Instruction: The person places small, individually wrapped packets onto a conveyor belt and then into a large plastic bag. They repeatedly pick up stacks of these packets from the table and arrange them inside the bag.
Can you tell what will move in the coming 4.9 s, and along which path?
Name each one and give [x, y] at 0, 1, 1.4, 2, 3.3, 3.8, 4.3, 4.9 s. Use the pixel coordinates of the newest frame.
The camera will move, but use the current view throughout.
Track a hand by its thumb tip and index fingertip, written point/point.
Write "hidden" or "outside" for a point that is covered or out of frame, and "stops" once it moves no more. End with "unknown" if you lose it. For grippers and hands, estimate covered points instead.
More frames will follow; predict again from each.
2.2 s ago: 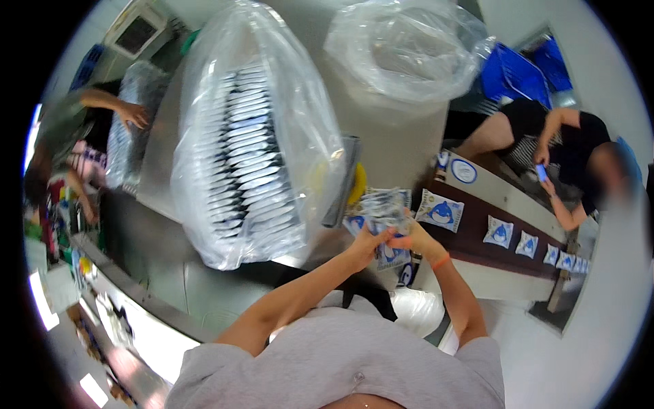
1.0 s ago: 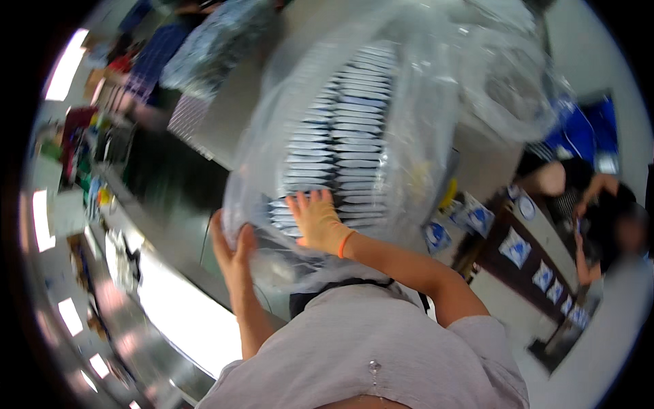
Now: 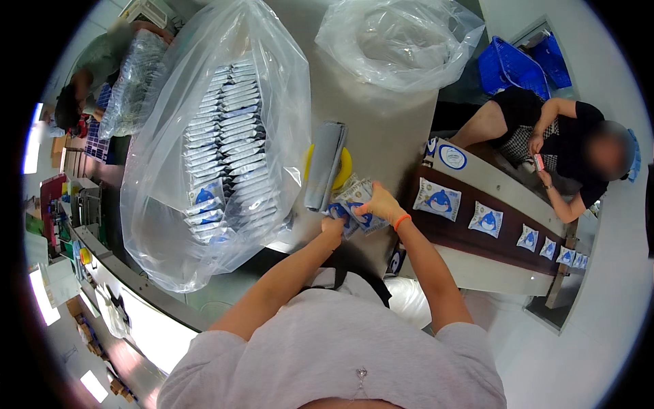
large clear plastic bag of packets: [218, 148] [218, 148] [218, 148] [218, 148] [218, 148] [218, 148] [218, 146] [242, 150]
stack of blue and white packets: [356, 202] [213, 158] [198, 186] [204, 197] [207, 200] [207, 200] hidden hidden
stack of blue and white packets: hidden hidden hidden hidden [369, 197] [331, 179] [195, 156] [201, 171]
left hand: [346, 218]/[339, 218] [223, 187]/[217, 177] [235, 235]/[233, 219] [218, 189]/[221, 180] [373, 204]/[378, 205] [337, 229]/[310, 177] [128, 163]/[123, 153] [183, 160]/[191, 159]
right hand: [359, 213]/[376, 183] [222, 161]/[230, 137] [207, 197]/[205, 166] [208, 230]/[206, 207] [375, 209]/[378, 181] [321, 222]/[339, 161] [214, 171]/[206, 134] [202, 159]/[202, 157]

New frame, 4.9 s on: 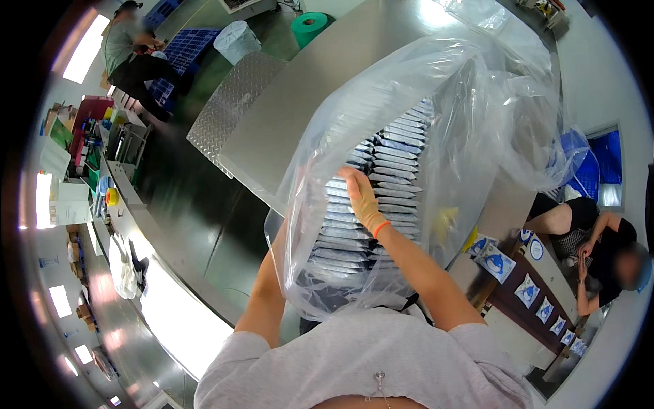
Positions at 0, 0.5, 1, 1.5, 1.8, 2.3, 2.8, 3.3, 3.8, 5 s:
large clear plastic bag of packets: [378, 179] [368, 173] [388, 174] [388, 174] [388, 174] [388, 174] [388, 174] [388, 174] [362, 169] [387, 170]
stack of blue and white packets: hidden hidden hidden [498, 264] [471, 257] [473, 276] [463, 307] [445, 210] [334, 146] [347, 150]
left hand: [317, 168]/[325, 169] [294, 240]/[298, 244] [390, 286]/[381, 288] [459, 281]/[452, 284] [456, 271]/[451, 272] [465, 275]/[452, 253] [446, 302]/[459, 283] [391, 199]/[387, 133] [243, 132]/[253, 118] [345, 295]/[338, 299]
right hand: [347, 179]/[340, 173] [426, 259]/[433, 245] [528, 291]/[537, 278] [508, 277]/[511, 260] [475, 263]/[477, 238] [478, 288]/[480, 261] [458, 331]/[477, 278] [432, 228]/[437, 190] [341, 153]/[338, 129] [531, 291]/[537, 278]

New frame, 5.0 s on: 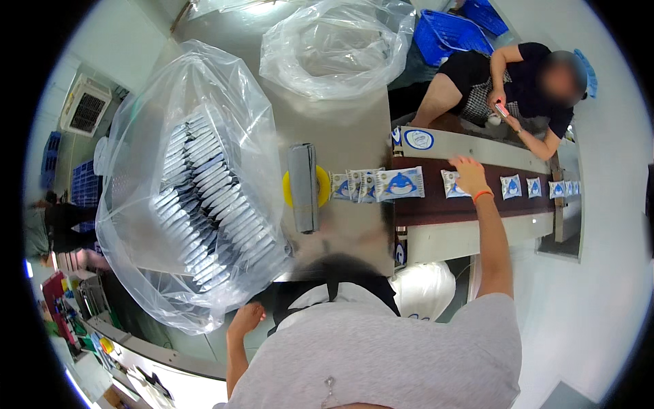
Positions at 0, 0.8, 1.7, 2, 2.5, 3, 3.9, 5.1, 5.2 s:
large clear plastic bag of packets: [194, 189] [194, 189] [194, 189] [194, 189] [194, 189] [180, 201] [186, 199] stops
stack of blue and white packets: [370, 185] [355, 208] [358, 251] [348, 249] [317, 187] [164, 181] [159, 179] stops
stack of blue and white packets: hidden hidden hidden hidden hidden hidden [370, 187] [361, 214] [360, 218]
left hand: [262, 306]/[262, 313] [349, 203]/[358, 201] [360, 273]/[351, 231] [335, 286]/[337, 274] [134, 179]/[120, 143] [105, 182]/[101, 167] [334, 262]/[343, 250] [361, 218]/[356, 214] [361, 220]/[355, 217]
right hand: [453, 180]/[450, 163] [353, 213]/[360, 191] [352, 263]/[360, 235] [353, 269]/[364, 241] [319, 224]/[316, 186] [172, 193]/[162, 164] [443, 188]/[444, 169] [360, 237]/[371, 217] [360, 242]/[370, 222]

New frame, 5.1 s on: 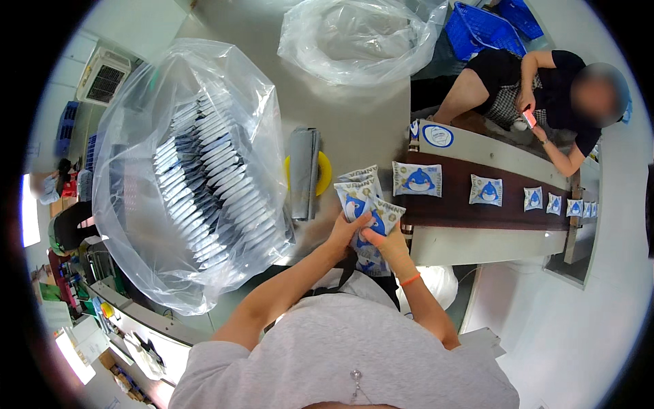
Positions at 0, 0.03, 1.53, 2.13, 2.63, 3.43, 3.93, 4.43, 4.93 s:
large clear plastic bag of packets: [192, 176] [192, 176] [192, 176] [192, 167] [200, 161] [195, 168] [195, 168] [195, 168] [214, 178]
stack of blue and white packets: [366, 210] [364, 213] [211, 158] [178, 132] [184, 120] [173, 120] stops
stack of blue and white packets: hidden hidden hidden hidden hidden [377, 175] [349, 174] [289, 146] [254, 217]
left hand: [367, 212]/[363, 207] [366, 214]/[361, 210] [159, 126]/[129, 84] [120, 106]/[120, 103] [121, 97]/[121, 93] [372, 209]/[375, 213] [349, 169]/[355, 170] [249, 203]/[244, 161] [306, 261]/[303, 256]
right hand: [363, 232]/[378, 212] [362, 237]/[377, 216] [201, 161]/[211, 133] [184, 134]/[171, 121] [186, 111]/[192, 104] [388, 179]/[386, 162] [358, 181]/[359, 154] [310, 168]/[303, 143] [264, 226]/[254, 193]

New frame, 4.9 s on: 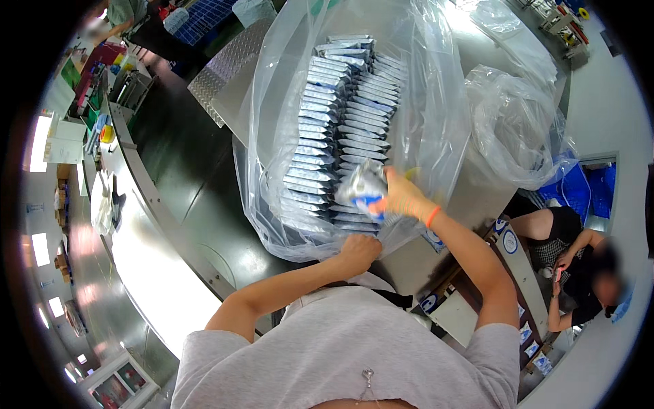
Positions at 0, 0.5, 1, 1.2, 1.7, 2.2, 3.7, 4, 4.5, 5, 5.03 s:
stack of blue and white packets: [363, 191] [346, 216] [345, 218] [345, 218] [345, 218] [345, 218] hidden hidden hidden hidden hidden
stack of blue and white packets: hidden hidden hidden [498, 292] [457, 240] [463, 205] [355, 185] [359, 180] stops
folded gray plastic bundle: [430, 188] [430, 188] [430, 188] [430, 188] [430, 188] [430, 188] [430, 188] [430, 188] [413, 185] [424, 199] [425, 199]
left hand: [370, 258]/[369, 252] [365, 278]/[361, 275] [355, 207]/[357, 194] [442, 275]/[446, 275] [419, 233]/[413, 235] [413, 233]/[404, 233] [391, 213]/[403, 196] [461, 229]/[459, 219] [418, 193]/[409, 155] [427, 205]/[421, 167] [429, 205]/[425, 169]
right hand: [370, 207]/[378, 173] [340, 227]/[340, 197] [487, 273]/[492, 261] [494, 302]/[506, 290] [452, 246]/[462, 236] [460, 211]/[473, 195] [340, 208]/[352, 174] [402, 254]/[410, 240] [477, 289]/[486, 283] [500, 305]/[513, 291] [499, 305]/[511, 290]

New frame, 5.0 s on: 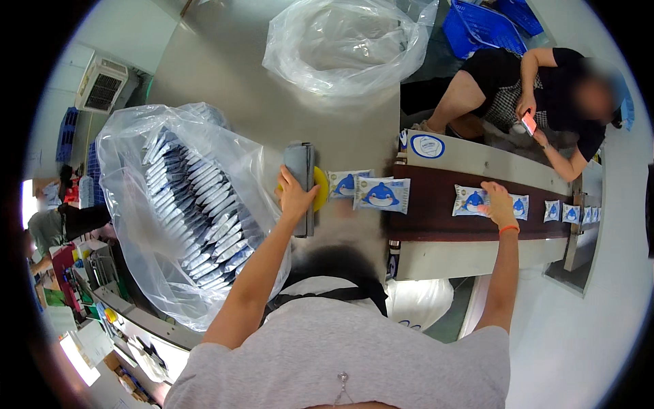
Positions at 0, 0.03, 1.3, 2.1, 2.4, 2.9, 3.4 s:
stack of blue and white packets: [472, 201] [468, 200] [346, 215] [341, 259] [347, 258] [206, 201] [215, 202]
left hand: [315, 187]/[280, 165] [315, 186]/[282, 164] [342, 210]/[351, 211] [324, 300]/[325, 292] [223, 214]/[219, 206] [251, 238]/[235, 228] [226, 203]/[207, 189]
right hand: [481, 209]/[483, 184] [479, 209]/[481, 185] [344, 217]/[357, 196] [345, 274]/[351, 248] [350, 271]/[361, 241] [224, 212]/[204, 179] [259, 243]/[249, 224]

